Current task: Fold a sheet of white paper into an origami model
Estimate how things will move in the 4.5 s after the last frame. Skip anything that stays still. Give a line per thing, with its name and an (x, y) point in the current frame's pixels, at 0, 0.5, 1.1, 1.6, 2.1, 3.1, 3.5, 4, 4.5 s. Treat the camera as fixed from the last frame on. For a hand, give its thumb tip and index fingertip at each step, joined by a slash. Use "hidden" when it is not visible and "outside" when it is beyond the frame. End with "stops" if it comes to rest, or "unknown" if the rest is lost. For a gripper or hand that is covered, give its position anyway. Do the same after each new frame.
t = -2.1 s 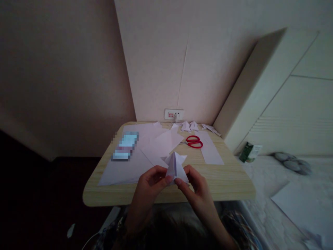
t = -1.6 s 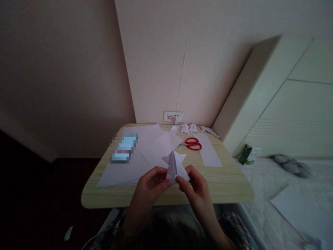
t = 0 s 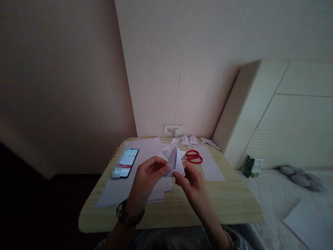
white folded origami model: (174, 162) (175, 163) (171, 178) (171, 180) (172, 182) (170, 176) (170, 177) (172, 179) (174, 181)
left hand: (172, 166)/(166, 167) (173, 174)/(170, 170) (166, 182)/(173, 174) (166, 177)/(161, 166) (168, 181)/(167, 173) (167, 172)/(165, 168) (166, 172)/(165, 168) (169, 174)/(168, 171) (171, 176)/(170, 171)
right hand: (172, 170)/(178, 178) (174, 173)/(177, 177) (179, 177)/(178, 171) (178, 179)/(175, 169) (177, 182)/(175, 171) (181, 169)/(180, 148) (196, 176)/(185, 153) (194, 179)/(182, 155) (188, 189)/(180, 187)

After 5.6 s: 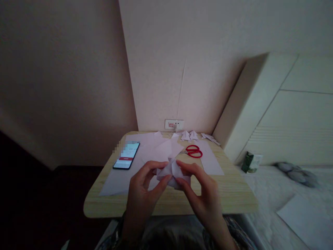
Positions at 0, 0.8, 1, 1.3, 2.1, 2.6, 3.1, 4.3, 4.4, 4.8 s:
left hand: (169, 174)/(167, 167) (170, 177)/(172, 170) (168, 177)/(170, 170) (168, 173)/(166, 167) (167, 176)/(168, 170) stops
right hand: (177, 176)/(176, 164) (179, 183)/(174, 174) (177, 185)/(175, 174) (178, 181)/(178, 169) (180, 183)/(176, 177) (181, 183)/(174, 176) (181, 182)/(173, 177) (181, 185)/(179, 179) (182, 185)/(178, 181) (179, 184)/(175, 181)

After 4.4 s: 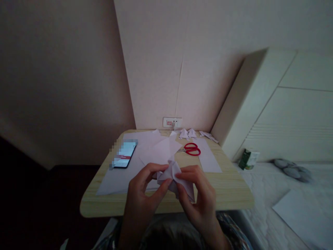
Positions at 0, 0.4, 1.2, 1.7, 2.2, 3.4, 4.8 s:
white folded origami model: (174, 177) (173, 176) (174, 177) (174, 178) (170, 171) (171, 165) (173, 166)
left hand: (168, 178)/(169, 171) (167, 177)/(167, 170) (172, 178)/(173, 171) (172, 179)/(173, 177) (167, 176)/(166, 171) (170, 173)/(166, 179) (174, 176)/(169, 178)
right hand: (179, 183)/(175, 180) (177, 183)/(172, 180) (177, 174)/(182, 162) (175, 174)/(174, 180) (173, 174)/(179, 157) (174, 173)/(179, 167) (177, 172)/(182, 180)

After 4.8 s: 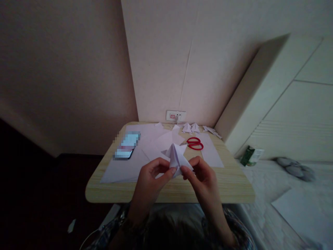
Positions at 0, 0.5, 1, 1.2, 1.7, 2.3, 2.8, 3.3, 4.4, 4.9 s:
white folded origami model: (176, 159) (187, 154) (188, 154) (186, 156) (184, 157) (176, 162) (178, 159) (179, 164) (179, 170) (177, 169)
left hand: (177, 169)/(172, 170) (174, 169)/(177, 165) (174, 170)/(176, 168) (175, 168)/(173, 170) (177, 172)/(171, 178) (177, 172)/(176, 174) (179, 171)/(177, 169) (171, 168)/(174, 158) (173, 172)/(174, 161) (171, 171)/(174, 162)
right hand: (180, 165)/(185, 173) (189, 159)/(193, 169) (189, 161)/(193, 171) (188, 162)/(192, 173) (188, 164)/(191, 174) (180, 170)/(184, 180) (180, 169)/(184, 178) (199, 168)/(204, 156) (185, 176)/(183, 167) (185, 177)/(179, 168)

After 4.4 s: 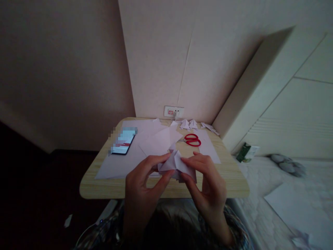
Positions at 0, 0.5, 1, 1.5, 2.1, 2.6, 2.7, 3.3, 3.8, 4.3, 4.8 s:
left hand: (170, 168)/(171, 157) (168, 167)/(172, 158) (168, 167)/(171, 158) (168, 166)/(170, 159) (169, 167)/(171, 159) (170, 167)/(173, 160) (170, 168)/(173, 160) (173, 169)/(175, 155) (177, 167)/(166, 151) (172, 165)/(163, 150) (174, 164)/(163, 150)
right hand: (182, 172)/(181, 163) (182, 173)/(176, 165) (184, 173)/(175, 163) (181, 170)/(172, 162) (182, 170)/(172, 164) (183, 169)/(180, 157) (184, 168)/(181, 159) (183, 163)/(188, 167) (182, 162)/(186, 168) (175, 166)/(182, 173) (173, 167)/(177, 170)

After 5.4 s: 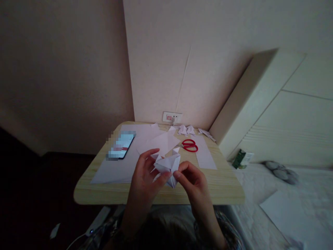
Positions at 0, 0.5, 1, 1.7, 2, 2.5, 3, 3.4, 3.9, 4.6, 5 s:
white folded origami model: (169, 168) (170, 165) (170, 162) (163, 159) (159, 160) (165, 160) (168, 179) (168, 183) (169, 172) (172, 96) (170, 102)
left hand: (171, 170)/(159, 154) (171, 172)/(164, 173) (175, 175)/(167, 167) (174, 172)/(162, 158) (171, 172)/(162, 159) (157, 162)/(147, 146) (168, 175)/(166, 171) (169, 175)/(166, 178) (171, 168)/(165, 167) (172, 94)/(170, 95) (171, 102)/(170, 104)
right hand: (172, 171)/(177, 178) (175, 169)/(178, 174) (173, 170)/(178, 175) (172, 170)/(176, 177) (170, 170)/(172, 175) (180, 164)/(180, 169) (177, 168)/(172, 175) (176, 168)/(175, 167) (175, 160)/(179, 154) (175, 93)/(178, 100) (172, 96)/(176, 103)

